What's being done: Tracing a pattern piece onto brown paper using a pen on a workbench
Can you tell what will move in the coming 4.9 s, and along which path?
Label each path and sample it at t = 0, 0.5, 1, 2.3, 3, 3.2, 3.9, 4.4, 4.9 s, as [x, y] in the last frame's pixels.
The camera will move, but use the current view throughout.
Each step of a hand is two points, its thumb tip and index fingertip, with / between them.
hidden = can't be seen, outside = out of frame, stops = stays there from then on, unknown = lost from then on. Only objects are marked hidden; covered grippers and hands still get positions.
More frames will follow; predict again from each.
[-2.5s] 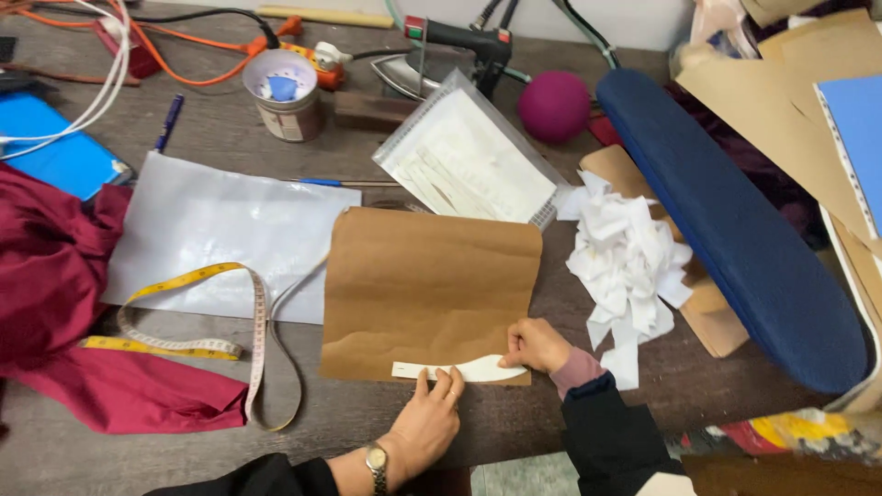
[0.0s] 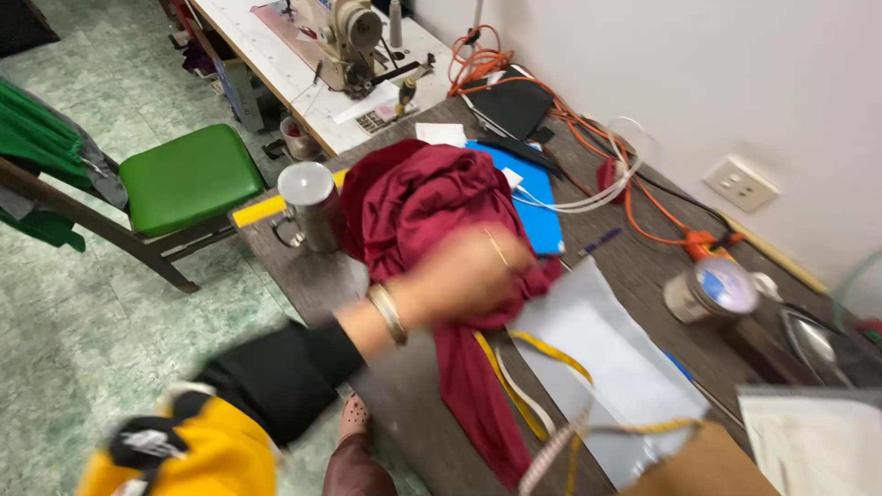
black pen: [317, 73] [317, 73] [322, 67] hidden outside outside stops
left hand: [508, 275]/[511, 268] [299, 97]/[303, 93] [320, 88]/[321, 90] [504, 360]/[515, 359] outside outside outside outside outside

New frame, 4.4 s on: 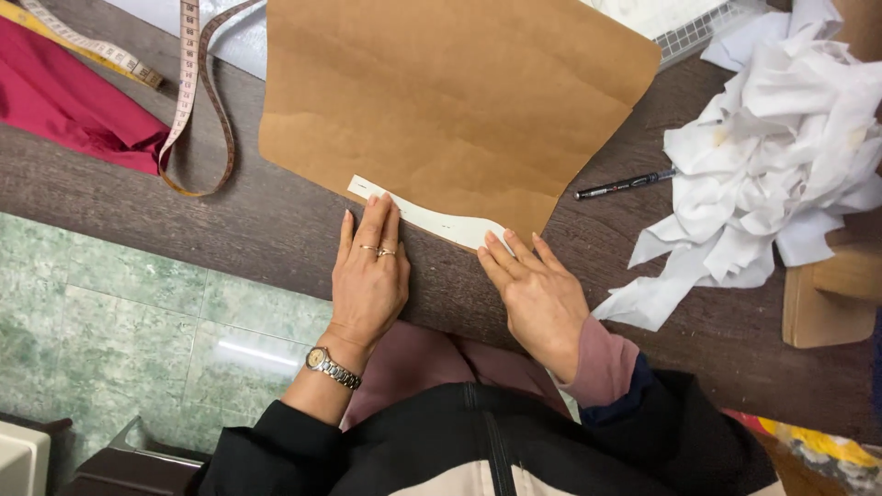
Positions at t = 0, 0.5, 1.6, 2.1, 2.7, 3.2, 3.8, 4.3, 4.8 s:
black pen: [624, 185] [624, 185] [624, 185] [625, 183] [727, 150] [533, 268] [527, 267] [526, 267] [448, 110]
white curved pattern piece: [433, 222] [435, 222] [435, 218] [436, 216] [436, 216] [435, 214] [429, 212] [424, 215] [414, 231]
left hand: [400, 245]/[396, 203] [448, 227]/[388, 197] [488, 240]/[394, 195] [489, 242]/[397, 198] [495, 242]/[405, 208] [490, 234]/[394, 196] [448, 215]/[391, 195] [484, 232]/[399, 202] [481, 239]/[394, 201]
right hand: [503, 283]/[480, 251] [504, 285]/[482, 251] [515, 283]/[491, 254] [658, 200]/[646, 165] [673, 175]/[687, 166] [513, 264]/[486, 248] [537, 267]/[489, 249] [525, 267]/[482, 247] [386, 143]/[371, 152]

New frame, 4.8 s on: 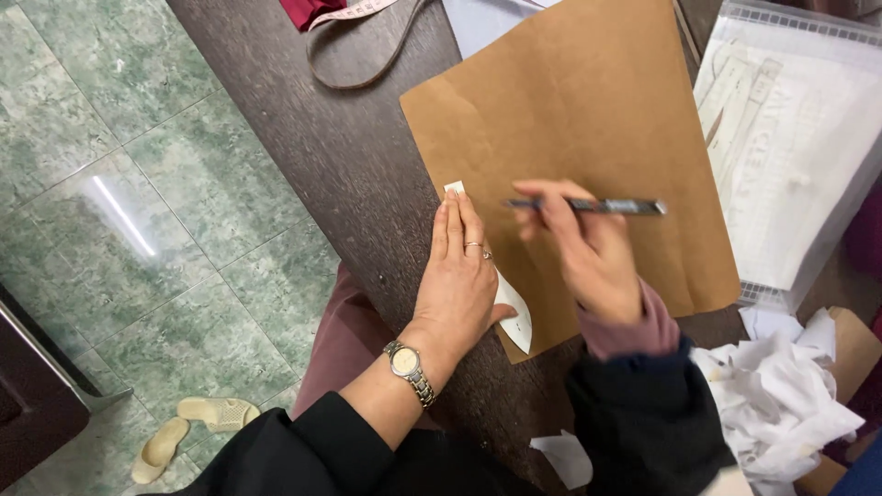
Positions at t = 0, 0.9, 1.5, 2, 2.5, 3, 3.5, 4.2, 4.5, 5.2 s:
black pen: [586, 205] [492, 148] [490, 149] [503, 144] [506, 142] [508, 144] [495, 152] [505, 152] [512, 150] [525, 195]
right hand: [545, 195]/[517, 186] [456, 167]/[451, 165] [456, 170]/[451, 166] [465, 164]/[461, 163] [465, 158]/[464, 162] [465, 161]/[465, 163] [457, 170]/[453, 166] [464, 169]/[461, 166] [469, 166]/[468, 164] [494, 190]/[484, 176]

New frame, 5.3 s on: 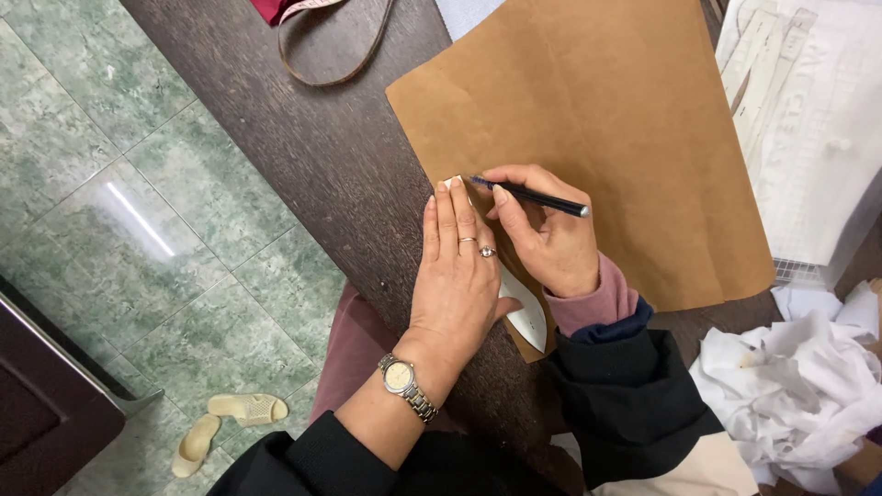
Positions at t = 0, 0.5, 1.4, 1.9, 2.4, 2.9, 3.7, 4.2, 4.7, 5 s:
black pen: [531, 194] [526, 195] [534, 220] [554, 267] [581, 308] [546, 341] [537, 334] [541, 334] [540, 335] [592, 331]
left hand: [516, 308]/[474, 206] [516, 310]/[472, 207] [516, 307]/[471, 203] [525, 299]/[471, 201] [525, 305]/[472, 200] [508, 303]/[475, 210] [436, 322]/[483, 247] [428, 352]/[498, 273] [431, 355]/[513, 289] [429, 355]/[510, 290]
right hand: [495, 189]/[484, 175] [494, 189]/[482, 176] [508, 215]/[496, 204] [528, 263]/[516, 252] [556, 300]/[544, 281] [536, 338]/[528, 321] [530, 334]/[521, 318] [534, 329]/[524, 315] [534, 329]/[523, 314] [569, 303]/[573, 269]

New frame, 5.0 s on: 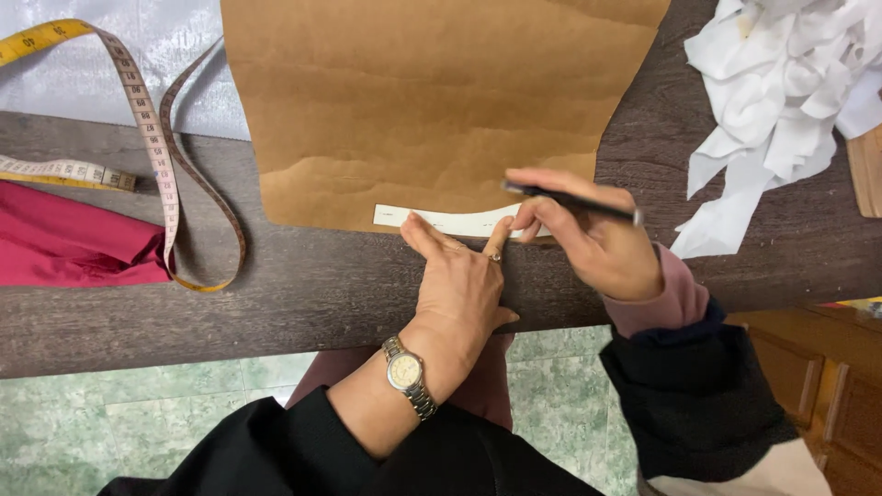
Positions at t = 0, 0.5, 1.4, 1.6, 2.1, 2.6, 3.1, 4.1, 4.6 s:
black pen: [571, 201] [478, 197] [476, 192] [504, 192] [553, 178] [592, 171] [609, 185] [560, 259] [561, 260]
left hand: [509, 322]/[506, 219] [512, 318]/[473, 242] [507, 321]/[470, 242] [507, 321]/[494, 227] [506, 324]/[505, 217] [504, 326]/[504, 217] [507, 326]/[506, 216] [500, 318]/[504, 217] [417, 244]/[444, 219]
right hand: [533, 203]/[506, 179] [449, 205]/[440, 194] [449, 201]/[440, 192] [479, 201]/[470, 193] [526, 189]/[519, 182] [560, 179]/[556, 176] [579, 188]/[571, 186] [556, 262]/[538, 230] [558, 263]/[541, 228]

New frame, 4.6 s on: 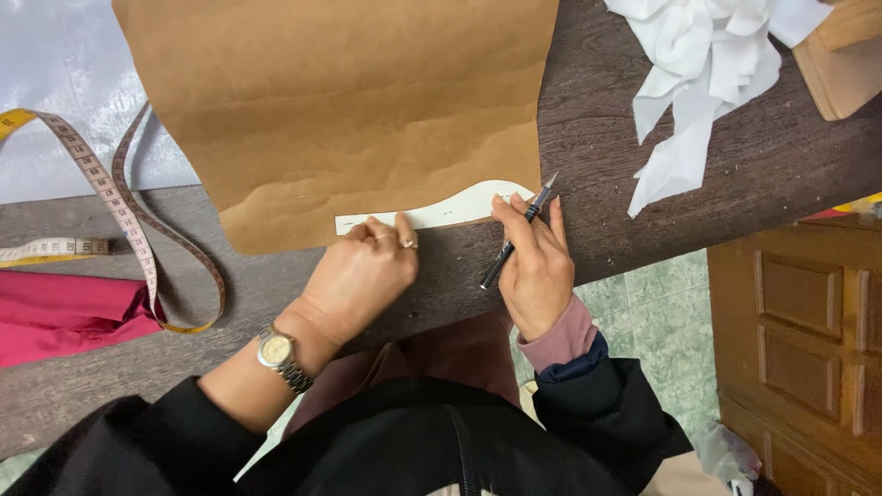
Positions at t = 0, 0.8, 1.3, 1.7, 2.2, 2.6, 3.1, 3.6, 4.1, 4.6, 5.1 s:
black pen: [520, 231] [524, 228] [538, 217] [600, 166] [554, 152] [558, 152] [592, 174] [583, 202] [560, 219] [618, 191] [588, 179]
left hand: [382, 246]/[404, 216] [437, 235]/[484, 196] [438, 234]/[488, 197] [436, 235]/[492, 198] [438, 234]/[495, 196] [440, 232]/[496, 194] [437, 233]/[495, 194] [436, 234]/[494, 194] [435, 231]/[500, 201] [438, 221]/[502, 192] [437, 224]/[502, 192]
right hand: [519, 235]/[493, 205] [525, 235]/[498, 209] [543, 226]/[505, 200] [570, 163]/[542, 144] [521, 151]/[508, 157] [527, 150]/[514, 159] [559, 170]/[547, 175] [562, 189]/[543, 173] [548, 208]/[530, 193] [587, 174]/[562, 158] [557, 171]/[546, 171]

